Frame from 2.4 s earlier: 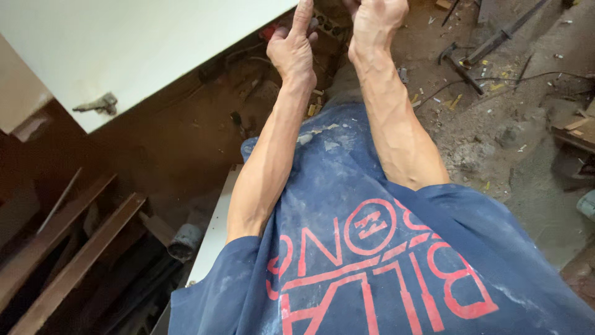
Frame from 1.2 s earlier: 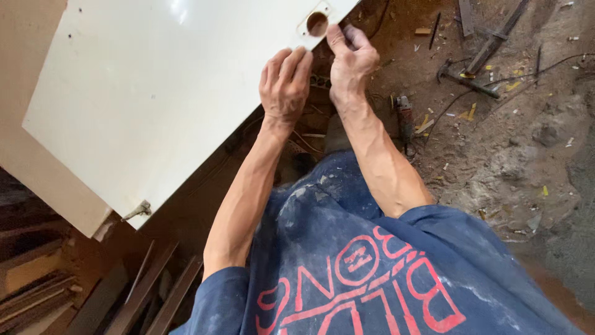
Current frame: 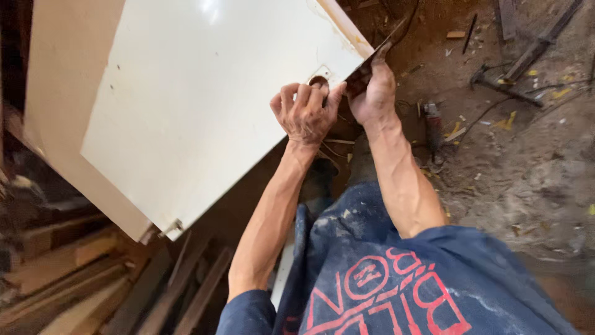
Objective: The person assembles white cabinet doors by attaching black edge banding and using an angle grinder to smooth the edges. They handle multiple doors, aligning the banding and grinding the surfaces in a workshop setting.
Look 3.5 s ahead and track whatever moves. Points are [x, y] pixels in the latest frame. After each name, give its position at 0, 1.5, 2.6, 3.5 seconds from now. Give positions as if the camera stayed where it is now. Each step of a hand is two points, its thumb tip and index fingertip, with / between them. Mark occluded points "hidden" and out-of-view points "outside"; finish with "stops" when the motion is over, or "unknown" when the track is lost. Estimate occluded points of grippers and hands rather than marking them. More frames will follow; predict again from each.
black edge banding strip: [372, 59] [275, 148] [255, 161] [235, 184]
left hand: [340, 85]/[323, 93] [272, 96]/[263, 66] [240, 137]/[236, 110] [207, 165]/[203, 146]
right hand: [379, 56]/[352, 52] [362, 72]/[352, 45] [266, 158]/[260, 135] [266, 161]/[262, 143]

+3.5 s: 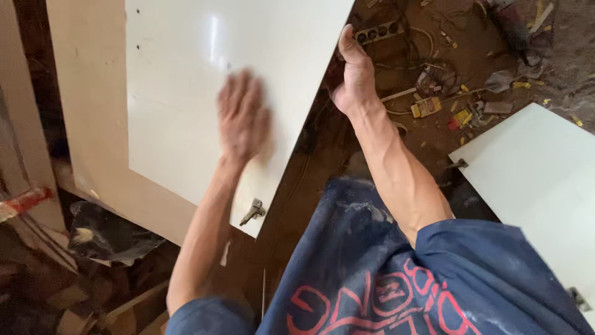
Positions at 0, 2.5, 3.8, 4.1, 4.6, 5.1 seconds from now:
black edge banding strip: [311, 107] [279, 177] [328, 44] [335, 28] [341, 13] [321, 54]
right hand: [347, 34]/[328, 33] [270, 200]/[265, 199] outside outside outside outside/[330, 9]

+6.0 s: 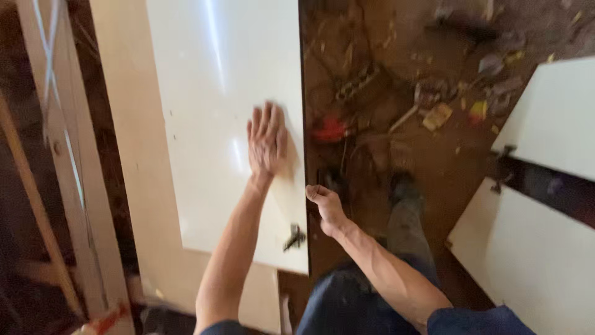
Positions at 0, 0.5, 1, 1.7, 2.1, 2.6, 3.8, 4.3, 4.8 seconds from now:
black edge banding strip: [305, 126] [310, 109] [299, 115] [293, 112] [292, 121] [286, 115] [327, 176] [333, 198] [342, 208]
left hand: [283, 127]/[275, 104] [283, 133]/[275, 112] [291, 129]/[273, 104] [295, 58]/[273, 36] [301, 58]/[276, 37] [288, 57]/[272, 35] unknown
right hand: [307, 182]/[303, 184] [303, 13]/[296, 29] [304, 176]/[300, 180] [303, 62]/[299, 71] outside [296, 51]/[294, 65] [312, 236]/[304, 235] [311, 223]/[299, 217] [321, 252]/[319, 258]

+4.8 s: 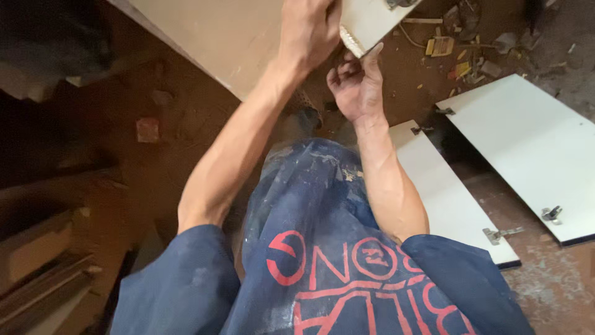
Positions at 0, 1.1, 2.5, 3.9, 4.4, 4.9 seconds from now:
black edge banding strip: [386, 35] outside outside hidden hidden hidden
large scissors with beige handles: hidden hidden hidden [368, 106] [303, 172] [324, 167]
right hand: [375, 51]/[351, 60] [478, 37]/[474, 36] [488, 8]/[483, 8] [388, 117]/[373, 91] [320, 176]/[300, 159] [335, 172]/[316, 157]

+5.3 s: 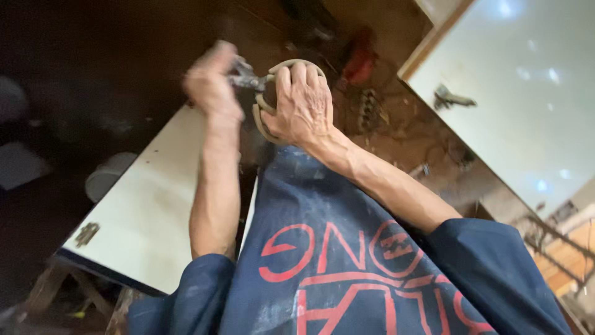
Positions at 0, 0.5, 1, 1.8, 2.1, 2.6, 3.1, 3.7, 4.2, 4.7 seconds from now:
black edge banding strip: hidden hidden [446, 111] [435, 121] [436, 120] [433, 117] [436, 116] [436, 114] [441, 115] [444, 117]
large scissors with beige handles: [258, 83] [448, 119] [436, 104] [425, 109] [426, 109] [425, 106] stops
left hand: [216, 48]/[219, 51] [374, 97]/[373, 87] [402, 94]/[405, 85] [397, 102]/[399, 94] [398, 102]/[400, 94] [398, 103]/[402, 96] stops
right hand: [265, 106]/[284, 74] [441, 134]/[485, 120] [431, 127]/[465, 103] [427, 123]/[460, 108] [431, 121]/[465, 109] [425, 117]/[462, 104] [436, 115]/[468, 107] [435, 115]/[470, 99] [431, 118]/[467, 101] [436, 119]/[469, 104]

